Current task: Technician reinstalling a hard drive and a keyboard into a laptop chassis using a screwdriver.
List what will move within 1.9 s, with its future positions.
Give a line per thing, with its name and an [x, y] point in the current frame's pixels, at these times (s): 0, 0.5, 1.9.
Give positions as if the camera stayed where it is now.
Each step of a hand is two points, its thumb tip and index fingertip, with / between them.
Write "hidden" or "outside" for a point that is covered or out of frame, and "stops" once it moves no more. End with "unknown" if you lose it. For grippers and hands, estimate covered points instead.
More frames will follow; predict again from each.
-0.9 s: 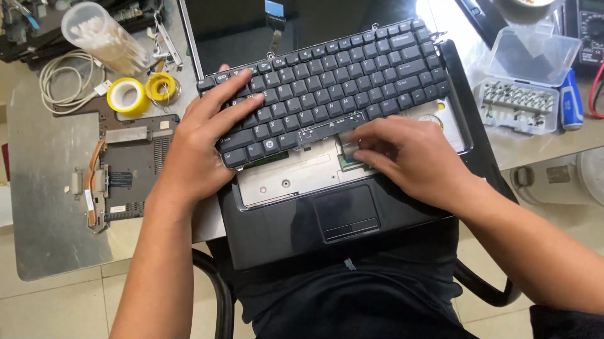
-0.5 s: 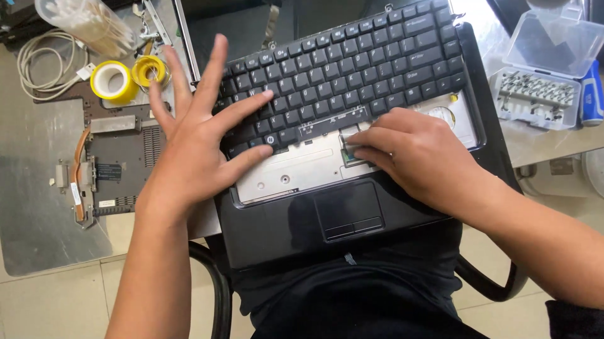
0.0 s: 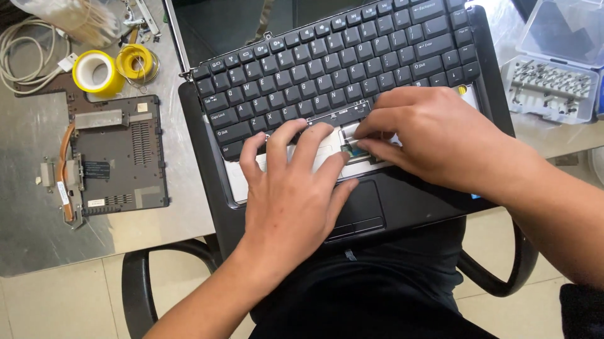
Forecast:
left hand: [349, 180]/[337, 164] [362, 182]/[346, 157] [362, 181]/[354, 160]

